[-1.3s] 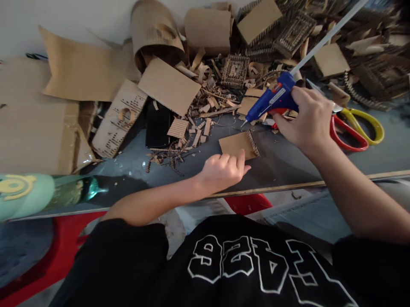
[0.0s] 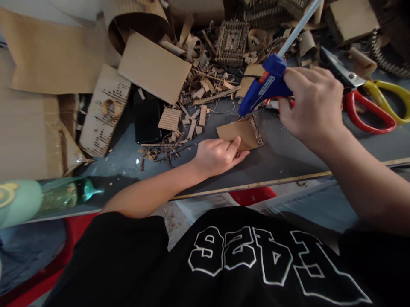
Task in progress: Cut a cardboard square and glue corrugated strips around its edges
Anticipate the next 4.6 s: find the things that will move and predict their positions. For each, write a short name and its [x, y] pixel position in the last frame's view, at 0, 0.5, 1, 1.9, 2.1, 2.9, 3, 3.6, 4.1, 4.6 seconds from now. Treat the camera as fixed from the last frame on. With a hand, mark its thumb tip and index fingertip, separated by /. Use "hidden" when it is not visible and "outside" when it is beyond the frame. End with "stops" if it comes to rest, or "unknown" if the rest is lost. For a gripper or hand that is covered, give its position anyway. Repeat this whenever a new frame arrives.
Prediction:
blue hot glue gun: [266, 84] [278, 77] [274, 80] [261, 91] [262, 90] [278, 80] [279, 82] [336, 28] [285, 72] [292, 74]
narrow corrugated cardboard strip: hidden hidden hidden hidden hidden hidden hidden hidden [226, 100] [235, 116]
left hand: [248, 154]/[240, 139] [249, 154]/[240, 139] [249, 154]/[240, 139] [250, 152]/[240, 138] [250, 153]/[240, 137] [250, 153]/[239, 139] [250, 153]/[240, 139] [250, 158]/[238, 139] [223, 110]/[226, 102] [228, 113]/[231, 116]
right hand: [281, 100]/[272, 82] [295, 94]/[285, 84] [295, 81]/[276, 73] [274, 106]/[272, 93] [276, 106]/[273, 89] [295, 95]/[283, 79] [294, 94]/[283, 80] [305, 77]/[358, 30] [276, 91]/[283, 68] [253, 129]/[252, 109]

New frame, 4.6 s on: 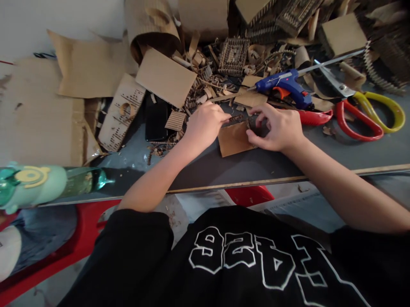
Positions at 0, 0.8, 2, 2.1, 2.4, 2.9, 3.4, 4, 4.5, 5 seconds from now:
flat cardboard square base: [236, 138] [236, 138] [240, 139] [239, 137] [240, 138] [240, 138] [244, 144] [252, 139] stops
narrow corrugated cardboard strip: [234, 120] [237, 124] [237, 121] [235, 122] [235, 122] [235, 123] [234, 135] [237, 140] stops
narrow corrugated cardboard strip: hidden hidden hidden hidden hidden hidden hidden [208, 112] [230, 118] [269, 129]
left hand: [227, 117]/[230, 120] [228, 120]/[231, 125] [234, 124]/[232, 117] [235, 130]/[232, 114] [232, 135]/[230, 122] [232, 134]/[230, 125] [215, 124]/[219, 115] [213, 124]/[203, 112] [227, 123]/[228, 115] [228, 126]/[236, 125]
right hand: [248, 132]/[249, 115] [246, 138]/[245, 106] [256, 126]/[242, 115] [255, 128]/[244, 116] [254, 129]/[244, 116] [253, 130]/[245, 117] [258, 127]/[254, 126] [262, 106]/[257, 108] [244, 131]/[240, 119] [275, 130]/[270, 129]

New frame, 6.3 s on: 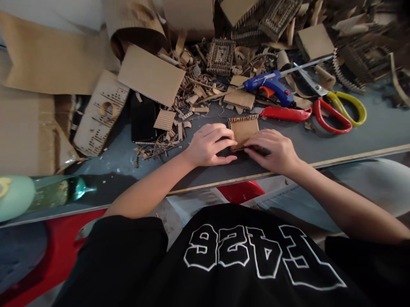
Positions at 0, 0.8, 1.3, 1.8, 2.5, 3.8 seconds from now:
blue hot glue gun: [268, 85] [268, 85] [268, 85] [268, 85] [281, 54] [261, 112]
flat cardboard square base: [244, 131] [239, 133] [239, 129] [231, 127] [237, 126] [232, 124]
narrow corrugated cardboard strip: [230, 127] [231, 119] [234, 115] [227, 115] [231, 113] [231, 111]
narrow corrugated cardboard strip: [242, 148] [253, 128] [242, 143] [238, 142] hidden hidden
left hand: [237, 158]/[235, 143] [220, 139]/[225, 135] [231, 149]/[236, 142] [236, 146]/[247, 125] [228, 141]/[234, 136] [231, 142]/[228, 131]
right hand: [248, 146]/[246, 145] [260, 126]/[253, 126] [256, 133]/[248, 133] [246, 142]/[239, 141] [272, 80]/[291, 63] [273, 116]/[264, 97]

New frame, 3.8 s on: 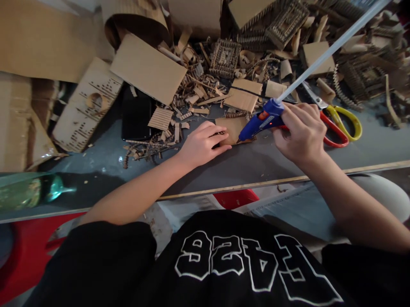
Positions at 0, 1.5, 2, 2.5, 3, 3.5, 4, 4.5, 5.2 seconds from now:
blue hot glue gun: [264, 120] [275, 114] [275, 119] [280, 113] [276, 115] [276, 116] [290, 79] [275, 94] [275, 94]
narrow corrugated cardboard strip: hidden hidden hidden hidden hidden hidden hidden [227, 144] [243, 133]
left hand: [230, 148]/[228, 137] [230, 149]/[228, 137] [230, 149]/[228, 137] [231, 148]/[228, 136] [230, 148]/[228, 136] [231, 148]/[228, 135] [223, 137]/[233, 124] [230, 145]/[234, 134] [215, 125]/[222, 115]
right hand: [275, 126]/[268, 106] [294, 120]/[282, 101] [294, 117]/[282, 103] [289, 120]/[287, 98] [294, 118]/[282, 105] [297, 115]/[284, 102] [282, 103]/[298, 88] [236, 144]/[233, 138] [254, 131]/[253, 132]

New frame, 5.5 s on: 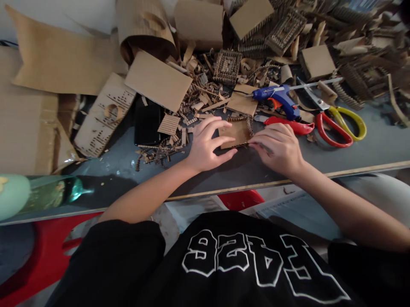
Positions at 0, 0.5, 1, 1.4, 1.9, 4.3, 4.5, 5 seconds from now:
flat cardboard square base: [235, 133] [235, 132] [234, 132] [234, 133] [235, 133] [227, 153] [231, 156] [233, 157]
narrow corrugated cardboard strip: [234, 119] [233, 119] [232, 120] [232, 121] [233, 121] [215, 162] [223, 166] [225, 167]
left hand: [235, 148]/[233, 141] [235, 150]/[233, 144] [235, 147]/[234, 142] [235, 148]/[234, 147] [235, 148]/[234, 147] [225, 140]/[221, 130] [217, 132]/[216, 135] [226, 140]/[228, 136]

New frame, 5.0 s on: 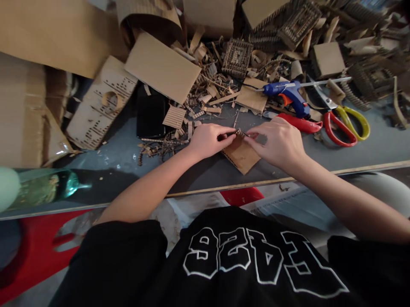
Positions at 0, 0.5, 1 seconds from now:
left hand: [235, 136]/[235, 131] [233, 136]/[235, 132] [171, 97]/[141, 94]
right hand: [246, 137]/[248, 136] [244, 131]/[244, 134] [268, 125]/[268, 119]

